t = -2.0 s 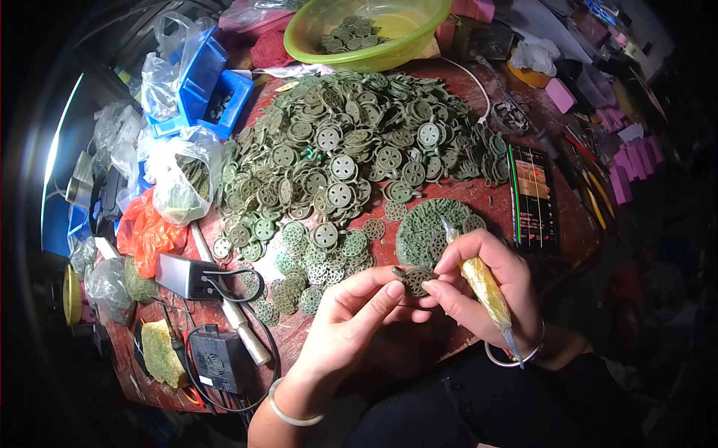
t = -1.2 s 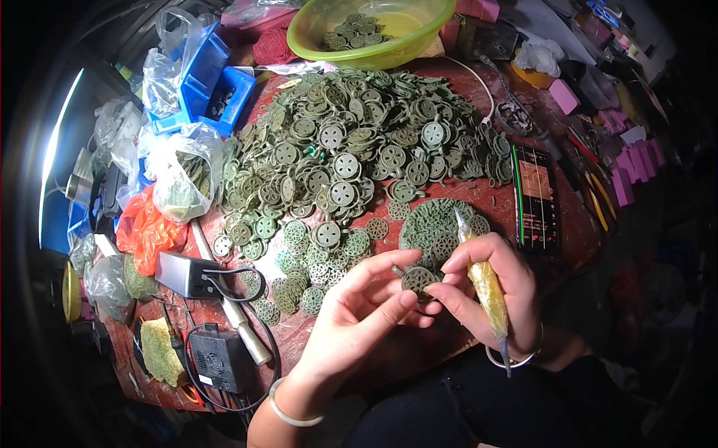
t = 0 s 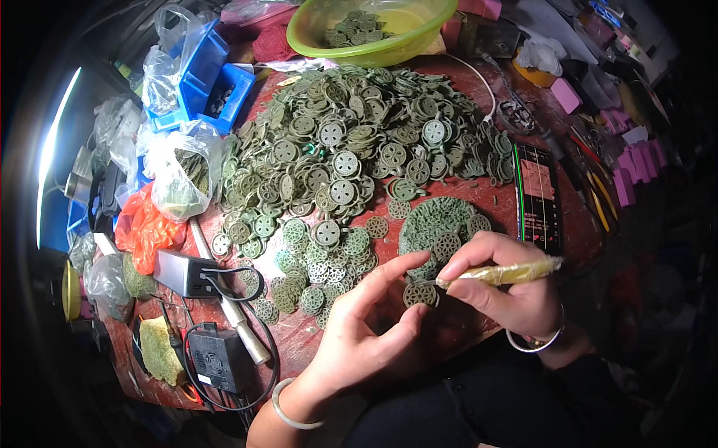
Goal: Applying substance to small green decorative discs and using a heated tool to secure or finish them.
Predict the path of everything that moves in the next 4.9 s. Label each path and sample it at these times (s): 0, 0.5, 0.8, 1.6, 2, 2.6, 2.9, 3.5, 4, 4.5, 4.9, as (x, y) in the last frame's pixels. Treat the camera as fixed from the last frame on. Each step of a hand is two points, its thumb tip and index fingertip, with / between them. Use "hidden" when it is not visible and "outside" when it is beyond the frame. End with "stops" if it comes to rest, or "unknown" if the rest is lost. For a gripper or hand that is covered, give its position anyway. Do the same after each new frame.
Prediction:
yellow tape-wrapped pen tool: (503, 273) (504, 264) (508, 283) (479, 296) (482, 295) (528, 226) (512, 224) (460, 181) (454, 176) (469, 248) (458, 227)
green decorative disc pendant: (421, 296) (423, 297) (423, 297) (422, 291) (432, 290) (502, 210) (491, 209) (492, 212) (492, 214) hidden hidden
green decorative disc pendant: hidden hidden hidden hidden hidden hidden hidden hidden hidden (391, 266) (365, 273)
left hand: (419, 313)/(418, 256) (424, 316)/(425, 259) (426, 316)/(426, 262) (424, 311)/(422, 257) (422, 318)/(420, 253) (392, 287)/(384, 250) (374, 276)/(368, 248) (372, 270)/(369, 255) (378, 271)/(377, 264) (377, 274)/(383, 253) (381, 280)/(378, 262)
right hand: (449, 291)/(451, 274) (456, 284)/(454, 271) (453, 299)/(456, 278) (438, 292)/(439, 270) (444, 284)/(444, 267) (511, 205)/(515, 196) (499, 205)/(501, 197) (447, 176)/(448, 161) (439, 166)/(440, 154) (412, 256)/(414, 252) (420, 227)/(423, 218)

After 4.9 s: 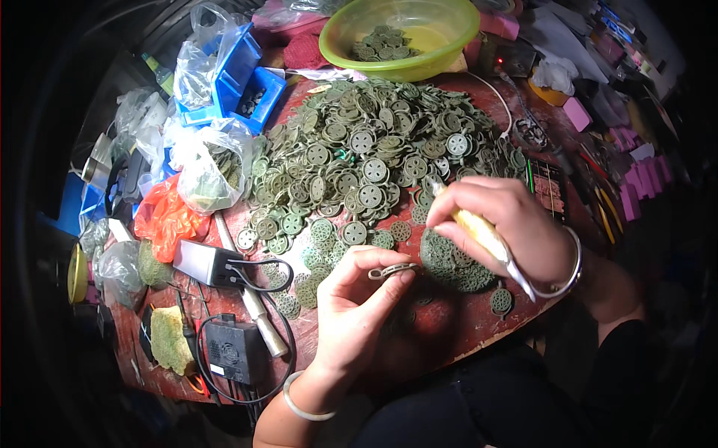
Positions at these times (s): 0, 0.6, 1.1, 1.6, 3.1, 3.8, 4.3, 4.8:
yellow tape-wrapped pen tool: (479, 231) (502, 273) (499, 242) (443, 212) (475, 229) (481, 260) (484, 270) (475, 294)
green decorative disc pendant: (392, 270) (399, 269) (405, 274) (392, 264) (393, 260) (413, 268) (413, 268) (421, 277)
green lattice disc insert: hidden hidden hidden hidden hidden (427, 269) (428, 269) (433, 291)
left hand: (405, 278)/(404, 261) (402, 284)/(406, 248) (409, 287)/(413, 249) (402, 269)/(397, 252) (396, 263)/(394, 256) (411, 275)/(413, 274) (411, 273)/(416, 274) (417, 280)/(425, 278)
right hand: (445, 229)/(448, 221) (449, 280)/(438, 258) (456, 263)/(446, 244) (428, 200)/(418, 196) (430, 238)/(443, 212) (444, 252)/(457, 236) (449, 266)/(462, 253) (465, 304)/(458, 296)

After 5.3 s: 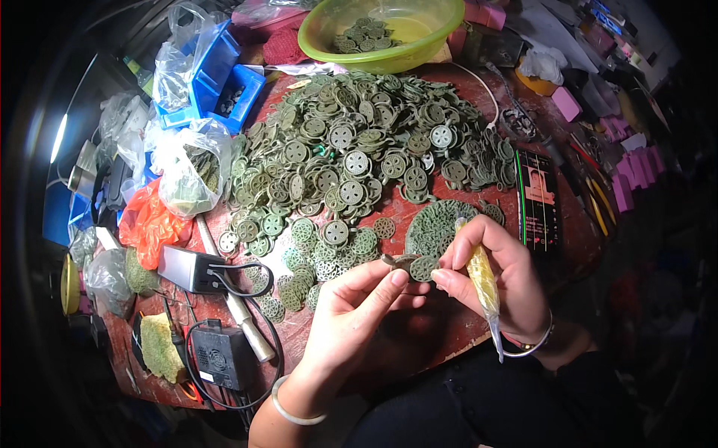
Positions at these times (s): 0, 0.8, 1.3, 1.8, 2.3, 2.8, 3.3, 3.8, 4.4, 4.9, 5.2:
yellow tape-wrapped pen tool: (480, 278) (465, 283) (474, 287) (469, 287) (468, 282) (478, 276) (477, 273) (503, 269) (490, 281) (492, 280) (486, 281)
green decorative disc pendant: (398, 262) (414, 273) (416, 272) (414, 273) (418, 276) (420, 280) (419, 277) (383, 267) (390, 270) (400, 274) (408, 276)
green lattice disc insert: (424, 269) (417, 275) (417, 273) (415, 274) (419, 277) (420, 280) (419, 277) (383, 267) (390, 270) (400, 274) (408, 276)
left hand: (398, 274)/(408, 272) (395, 274)/(416, 288) (392, 270)/(414, 258) (392, 270)/(409, 282) (394, 273)/(409, 286) (393, 274)/(404, 288) (393, 274)/(402, 285) (397, 280)/(382, 276) (402, 290)/(396, 270) (407, 294)/(397, 274) (415, 297)/(408, 267)
right hand: (438, 279)/(459, 263) (429, 276)/(446, 263) (434, 276)/(450, 264) (433, 274)/(448, 268) (431, 278)/(451, 266) (430, 283)/(452, 262) (430, 277)/(448, 262) (503, 252)/(443, 260) (463, 271)/(427, 279) (461, 285)/(448, 259) (447, 283)/(439, 262)

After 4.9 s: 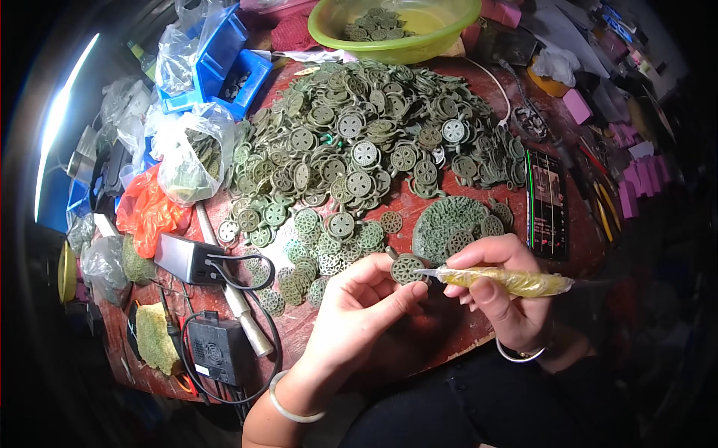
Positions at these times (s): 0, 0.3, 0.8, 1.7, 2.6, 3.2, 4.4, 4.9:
yellow tape-wrapped pen tool: (505, 281) (497, 282) (499, 286) (500, 283) (502, 289) (487, 277) (467, 328) (510, 273)
green decorative disc pendant: (407, 270) (416, 272) (417, 270) (418, 273) (419, 274) (425, 279) (446, 327) (451, 328)
green lattice disc insert: (407, 270) (416, 272) (417, 270) (418, 273) (419, 274) (425, 279) (446, 327) (451, 328)
left hand: (414, 291)/(405, 270) (422, 294)/(416, 264) (424, 288)/(426, 268) (426, 291)/(427, 276) (424, 294)/(430, 270) (427, 296)/(436, 276) (375, 264)/(377, 251) (423, 303)/(427, 286)
right hand: (473, 285)/(460, 258) (458, 283)/(450, 260) (458, 286)/(455, 258) (454, 292)/(452, 264) (452, 297)/(453, 269) (446, 268)/(448, 247) (460, 331)/(450, 317) (493, 274)/(447, 278)

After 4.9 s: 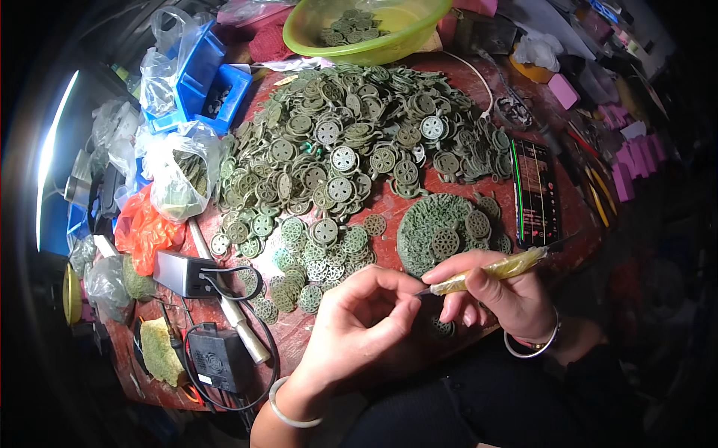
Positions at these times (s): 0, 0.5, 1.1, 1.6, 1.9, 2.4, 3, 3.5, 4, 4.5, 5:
yellow tape-wrapped pen tool: (494, 270) (537, 216) (440, 162) (431, 175) (425, 261) (445, 243) (445, 236) (484, 270) (492, 289) (417, 308) (450, 295)
olive green disc pendant: (406, 171) (406, 171) (406, 171) (408, 174) (379, 247) (389, 267) (402, 277) (377, 263) (370, 259) (330, 249) (354, 251)
left hand: (409, 305)/(411, 287) (355, 270)/(343, 293) (362, 260)/(353, 280) (370, 263)/(360, 278) (383, 273)/(377, 241) (385, 275)/(388, 262) (394, 281)/(402, 268) (358, 257)/(381, 239) (348, 254)/(368, 237) (314, 246)/(328, 228) (336, 250)/(349, 230)
right hand: (474, 272)/(431, 278) (478, 211)/(446, 205) (411, 174)/(425, 153) (408, 179)/(415, 156) (398, 256)/(404, 246) (398, 256)/(408, 235) (396, 252)/(404, 234) (442, 266)/(454, 246) (438, 311)/(417, 270) (419, 307)/(411, 296) (426, 287)/(425, 277)

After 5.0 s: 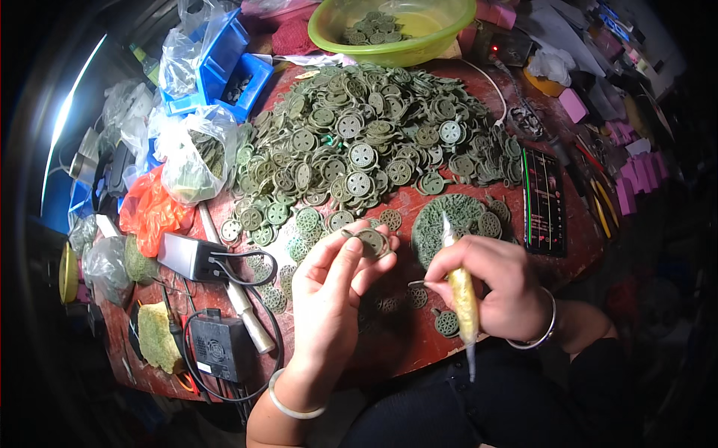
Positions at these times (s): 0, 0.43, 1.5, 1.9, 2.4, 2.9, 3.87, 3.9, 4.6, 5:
yellow tape-wrapped pen tool: (461, 291) (482, 266) (473, 272) (460, 284) (465, 283) (465, 279) (500, 273) (500, 272) (500, 272) (501, 262)
olive green disc pendant: (371, 243) (419, 270) stops
left hand: (352, 243)/(365, 225) (394, 261)/(411, 250) (402, 274)/(422, 254) (398, 275)/(409, 259) (398, 267)/(417, 253) (396, 272)/(411, 251) (418, 286)/(405, 236) stops
right hand: (438, 283)/(439, 272) (439, 266)/(442, 248) (442, 268)/(445, 251) (436, 289)/(437, 274) (436, 285)/(443, 267) (437, 281)/(442, 262) (458, 278)/(445, 252) (458, 277)/(445, 252) (454, 274)/(451, 251) (457, 270)/(452, 253)

